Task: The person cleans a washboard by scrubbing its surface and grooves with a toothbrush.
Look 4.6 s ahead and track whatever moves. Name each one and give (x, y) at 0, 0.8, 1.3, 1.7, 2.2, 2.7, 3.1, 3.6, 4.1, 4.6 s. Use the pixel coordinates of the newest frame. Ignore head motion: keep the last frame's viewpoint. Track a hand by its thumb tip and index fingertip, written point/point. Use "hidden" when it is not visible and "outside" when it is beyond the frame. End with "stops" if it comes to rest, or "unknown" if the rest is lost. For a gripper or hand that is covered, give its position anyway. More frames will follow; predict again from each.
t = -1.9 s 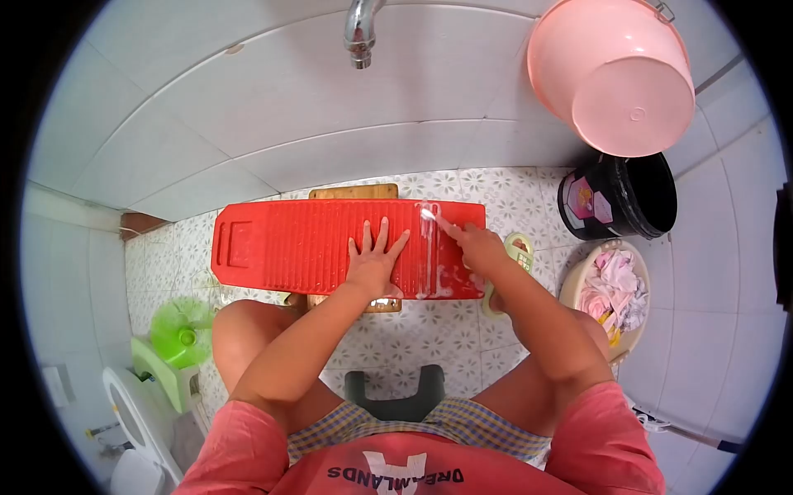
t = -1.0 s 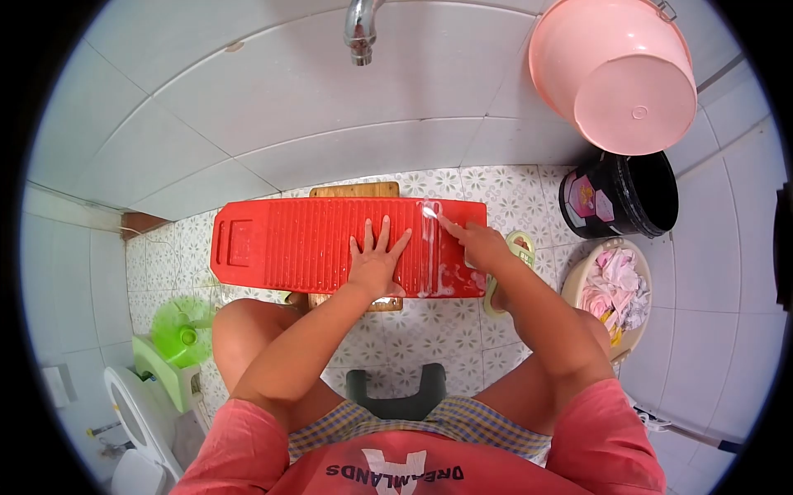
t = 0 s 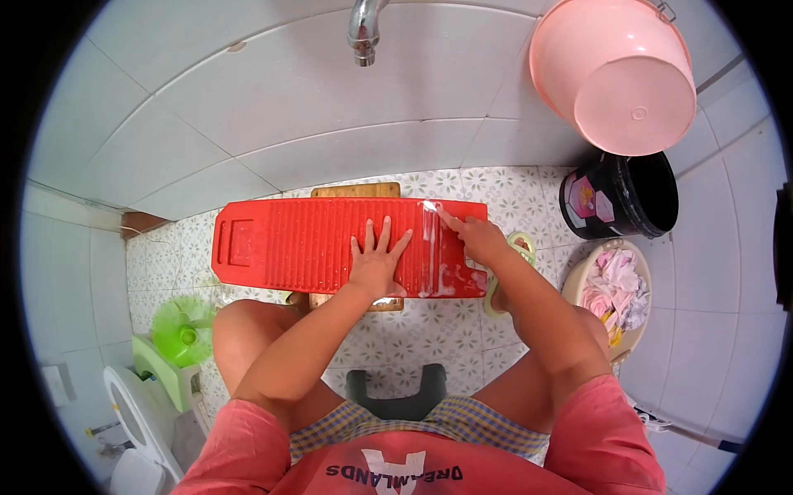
pink toothbrush with white bristles: (447, 218) (450, 232) (450, 223) (451, 236) (451, 247) (450, 226) (450, 235) (450, 242) (448, 228) (449, 224)
right hand: (469, 245)/(442, 209) (473, 257)/(445, 222) (472, 248)/(443, 213) (475, 263)/(444, 231) (475, 273)/(443, 238) (471, 251)/(444, 215) (470, 266)/(441, 228) (469, 270)/(442, 234) (465, 249)/(442, 218) (468, 246)/(445, 214)

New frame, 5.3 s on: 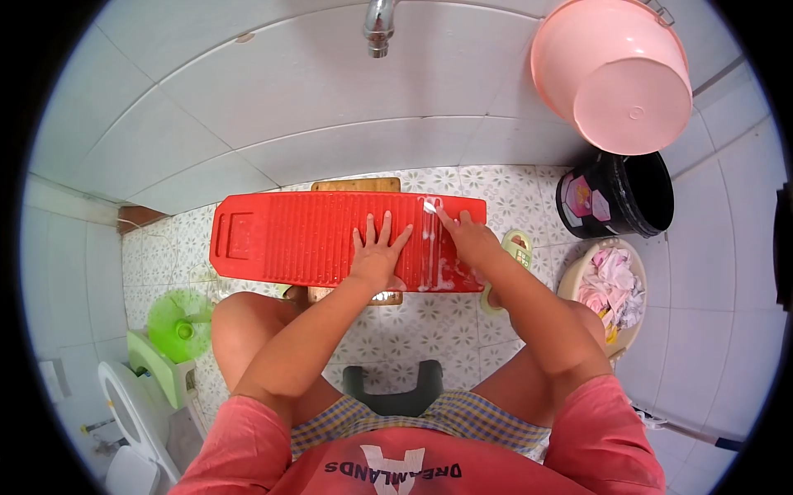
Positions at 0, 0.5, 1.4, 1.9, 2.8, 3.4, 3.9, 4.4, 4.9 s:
pink toothbrush with white bristles: (446, 219) (447, 226) (445, 215) (447, 232) (445, 213) (445, 236) (443, 234) (444, 237) (445, 264)
right hand: (461, 242)/(442, 210) (467, 255)/(441, 219) (464, 235)/(441, 204) (465, 257)/(439, 225) (461, 234)/(440, 203) (458, 256)/(438, 226) (455, 256)/(439, 221) (453, 263)/(440, 225) (454, 281)/(435, 252)

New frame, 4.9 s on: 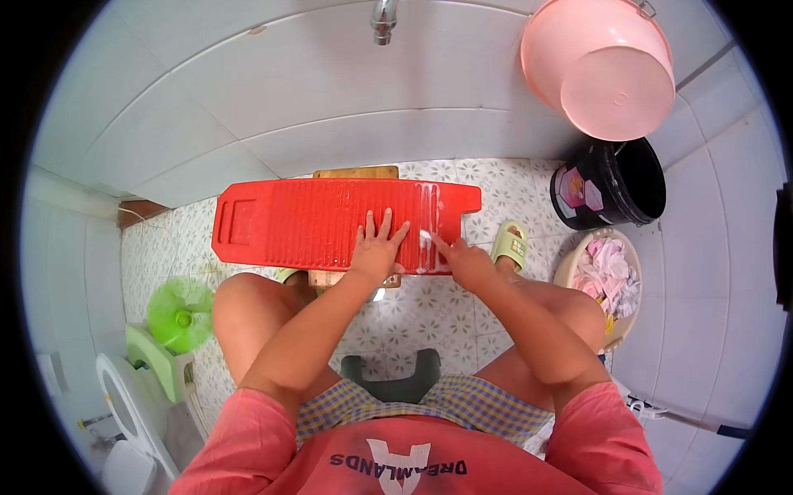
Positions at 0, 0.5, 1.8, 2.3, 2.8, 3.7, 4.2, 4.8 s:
pink toothbrush with white bristles: (442, 246) (442, 260) (426, 284) (428, 270) (423, 274) (428, 274) (427, 283) (425, 286)
right hand: (451, 263)/(433, 235) (454, 273)/(435, 245) (426, 305)/(427, 270) (423, 294)/(431, 259) (417, 296)/(427, 261) (421, 285)/(426, 261) (425, 292)/(426, 273) (422, 299)/(429, 272)

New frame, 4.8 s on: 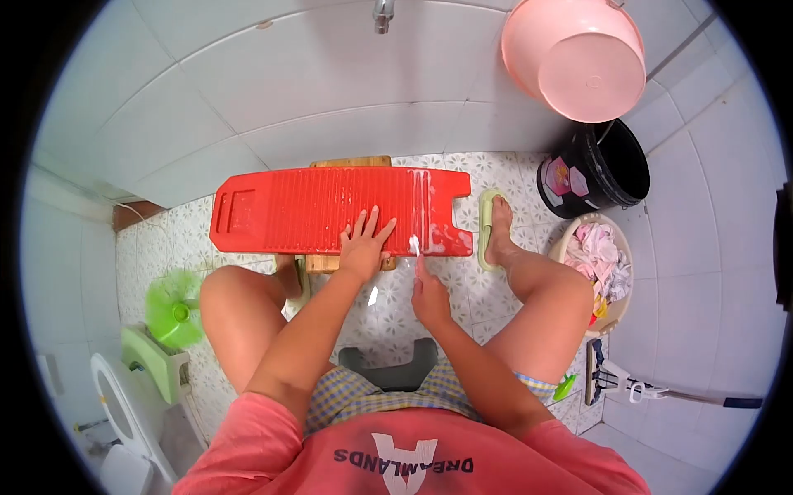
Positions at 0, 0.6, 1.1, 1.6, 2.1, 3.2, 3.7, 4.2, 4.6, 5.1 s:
pink toothbrush with white bristles: (420, 266) (418, 275) (419, 268) (419, 262) (420, 265) (421, 271) (420, 253) (420, 245) (419, 261) (420, 254)
right hand: (417, 278)/(423, 253) (412, 294)/(420, 264) (413, 282)/(420, 254) (416, 279)/(421, 250) (417, 282)/(421, 254) (419, 295)/(423, 266) (416, 274)/(422, 246) (415, 269)/(422, 240) (417, 282)/(422, 247) (416, 273)/(422, 244)

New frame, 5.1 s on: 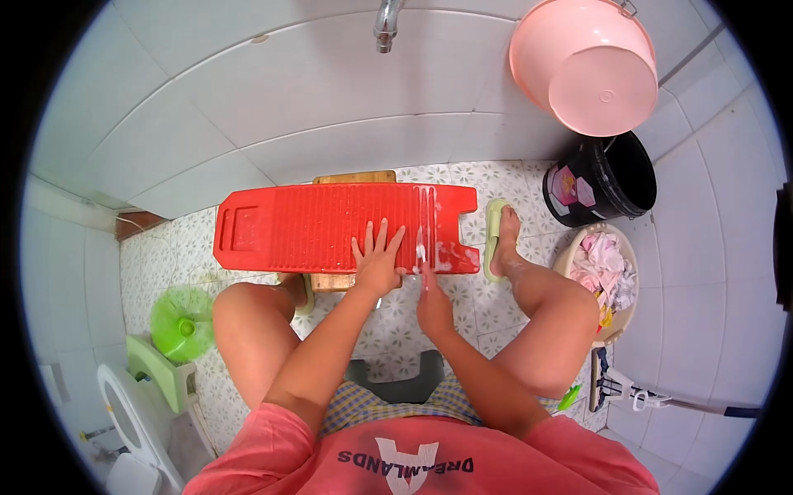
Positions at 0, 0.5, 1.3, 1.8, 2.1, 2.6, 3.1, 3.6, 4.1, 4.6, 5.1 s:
pink toothbrush with white bristles: (426, 272) (426, 257) (427, 285) (428, 270) (428, 251) (429, 256) (428, 254) (428, 229) (427, 223) (430, 241) (427, 213)
right hand: (422, 292)/(428, 262) (421, 279)/(426, 253) (423, 301)/(427, 273) (424, 287)/(428, 261) (425, 265)/(427, 245) (425, 269)/(426, 250) (426, 265)/(427, 246) (424, 246)/(426, 227) (423, 238)/(426, 217) (427, 254)/(430, 231) (426, 227)/(428, 204)

